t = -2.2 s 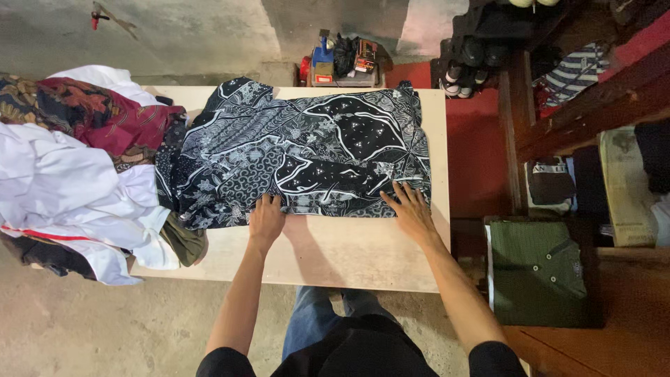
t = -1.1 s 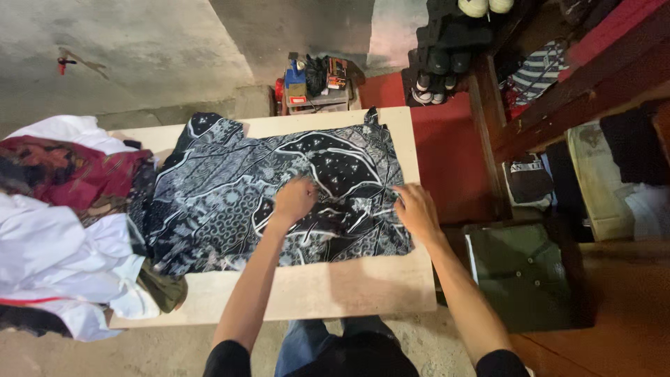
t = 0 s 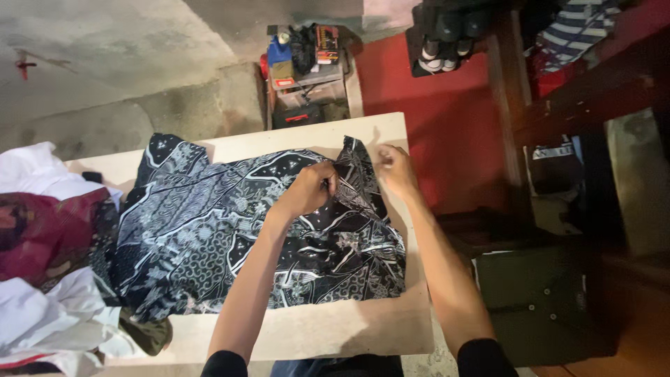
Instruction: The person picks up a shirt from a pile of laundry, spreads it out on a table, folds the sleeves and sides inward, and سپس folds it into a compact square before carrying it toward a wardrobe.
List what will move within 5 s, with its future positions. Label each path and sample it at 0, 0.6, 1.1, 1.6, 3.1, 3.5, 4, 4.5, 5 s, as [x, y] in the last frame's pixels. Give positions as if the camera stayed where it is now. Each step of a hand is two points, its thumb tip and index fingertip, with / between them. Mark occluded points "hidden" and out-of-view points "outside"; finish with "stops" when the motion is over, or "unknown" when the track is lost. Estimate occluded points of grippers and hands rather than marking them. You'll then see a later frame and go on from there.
black and white batik shirt: [256, 232] [247, 234] [252, 238] [255, 238] [272, 236] [272, 236] [273, 238] [255, 241] [233, 244]
left hand: [323, 190]/[330, 190] [338, 169]/[345, 137] [331, 185]/[338, 178] [331, 178]/[333, 169] [203, 213]/[192, 203] [177, 191]/[169, 179] [197, 158]/[185, 153] [185, 170]/[187, 161] [141, 143]/[179, 145]
right hand: [376, 167]/[378, 148] [360, 169]/[360, 164] [374, 202]/[371, 191] [384, 219]/[382, 216] [310, 197]/[312, 182] [263, 168]/[259, 156] [226, 160]/[229, 150] [202, 134]/[201, 125] [192, 146]/[180, 117]

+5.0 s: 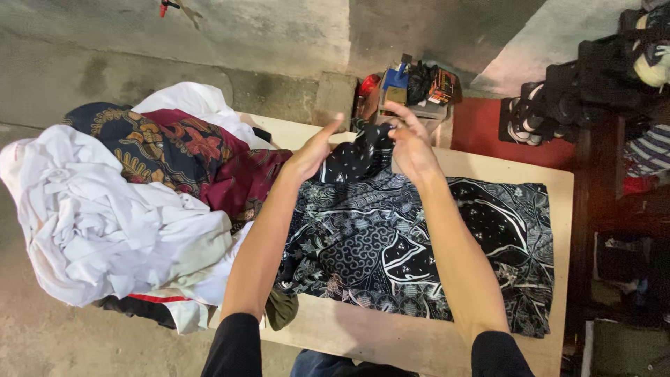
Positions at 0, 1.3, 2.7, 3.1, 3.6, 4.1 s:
black and white batik shirt: [403, 243] [406, 243] [413, 252] [408, 250] [413, 273] [413, 254]
left hand: [337, 116]/[349, 128] [380, 110]/[378, 90] [326, 114]/[320, 93] [331, 220]/[308, 218] [317, 203]/[327, 197] [312, 212]/[314, 216]
right hand: [391, 136]/[388, 106] [395, 125]/[392, 112] [384, 181]/[387, 170] [387, 198]/[385, 194] [363, 244]/[346, 214] [339, 244]/[331, 230]

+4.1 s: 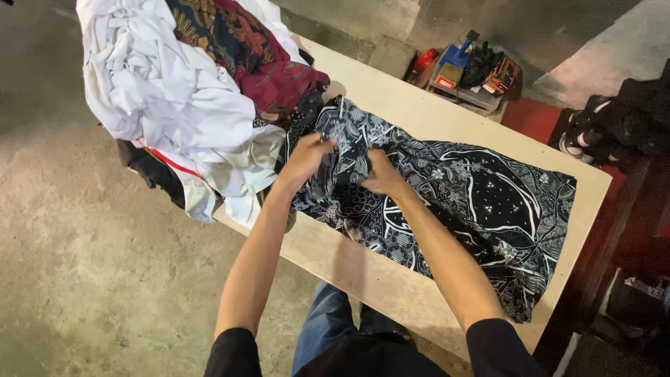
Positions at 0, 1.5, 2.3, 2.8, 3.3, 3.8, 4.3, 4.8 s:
black and white batik shirt: [421, 199] [416, 202] [419, 211] [412, 215] [408, 211] [415, 211] [404, 211] [403, 212]
left hand: [335, 139]/[336, 146] [326, 162]/[326, 164] [390, 184]/[393, 170] [424, 179]/[434, 172] [420, 177]/[426, 166] [399, 181]/[407, 177] [389, 193]/[398, 188] [323, 169]/[306, 162]
right hand: [353, 178]/[349, 164] [348, 232]/[345, 238] [434, 193]/[435, 181] [498, 197]/[505, 186] [555, 203]/[553, 197] [549, 257]/[549, 251] [545, 247]/[537, 245] [400, 195]/[400, 179]

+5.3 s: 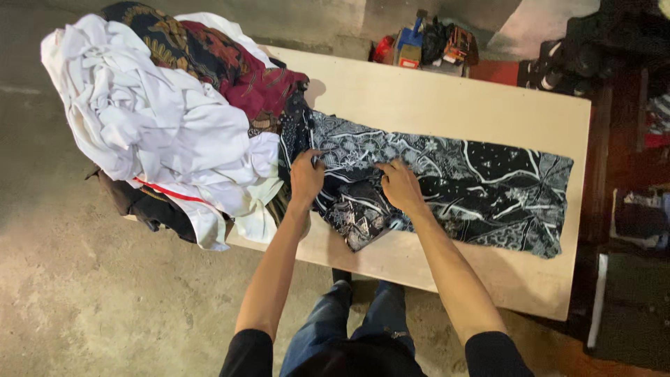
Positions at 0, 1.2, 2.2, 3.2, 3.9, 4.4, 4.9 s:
left hand: [318, 163]/[319, 153] [345, 216]/[344, 207] [335, 183]/[333, 174] [335, 150]/[334, 140] [280, 157]/[278, 143] [284, 163]/[283, 138] [278, 160]/[283, 146]
right hand: [384, 174]/[379, 165] [346, 230]/[347, 194] [469, 163]/[477, 157] [502, 182]/[523, 173] [322, 176]/[315, 161] [310, 173]/[311, 158] [312, 176]/[314, 148]

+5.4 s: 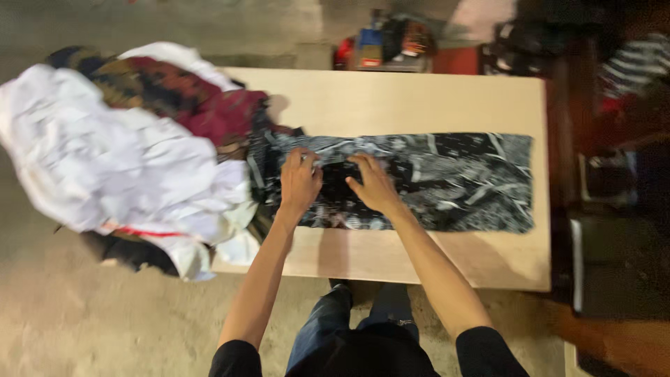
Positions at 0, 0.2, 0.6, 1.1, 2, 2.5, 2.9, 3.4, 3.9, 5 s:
black and white batik shirt: [396, 181] [396, 181] [396, 181] [397, 192] [366, 187] [356, 191] [357, 190] [412, 183] [439, 183] [444, 188]
left hand: [318, 167]/[319, 159] [380, 173]/[382, 166] [490, 221]/[483, 197] [495, 236]/[492, 227] [398, 230]/[385, 213] [389, 209]/[369, 191] [398, 215]/[388, 192] [501, 222]/[479, 186] [434, 193]/[431, 180] [353, 210]/[348, 213]
right hand: [348, 181]/[351, 159] [415, 179]/[419, 160] [514, 194]/[525, 183] [491, 181]/[499, 179] [388, 160]/[395, 147] [421, 156]/[421, 152] [420, 186]/[427, 177] [480, 184]/[489, 172] [472, 172]/[481, 156] [372, 170]/[373, 165]

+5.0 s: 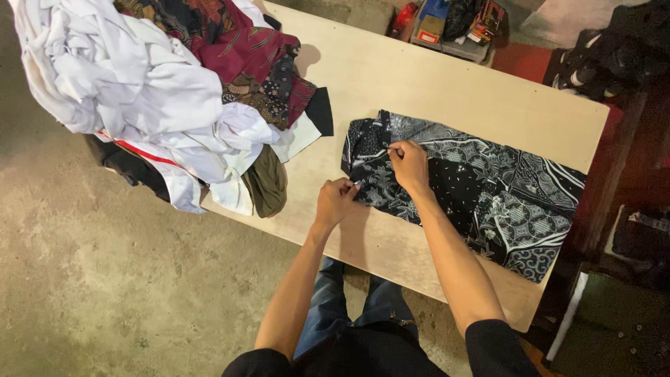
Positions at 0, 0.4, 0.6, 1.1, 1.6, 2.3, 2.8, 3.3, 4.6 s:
black and white batik shirt: [461, 191] [459, 190] [459, 191] [456, 186] [449, 183] [411, 171] [407, 163] [408, 166] [403, 164]
left hand: [357, 187]/[351, 189] [359, 179]/[350, 186] [355, 181]/[350, 178] [440, 192]/[432, 181] [522, 246]/[512, 217] [389, 151]/[388, 150] [368, 145]/[363, 145] [374, 147]/[362, 126] [361, 126]/[360, 117]
right hand: [388, 151]/[392, 145] [386, 156]/[385, 153] [383, 157]/[381, 153] [534, 170]/[534, 168] [531, 216]/[537, 207] [405, 153]/[405, 130] [403, 153]/[402, 137] [418, 149]/[428, 132] [415, 159]/[426, 139]

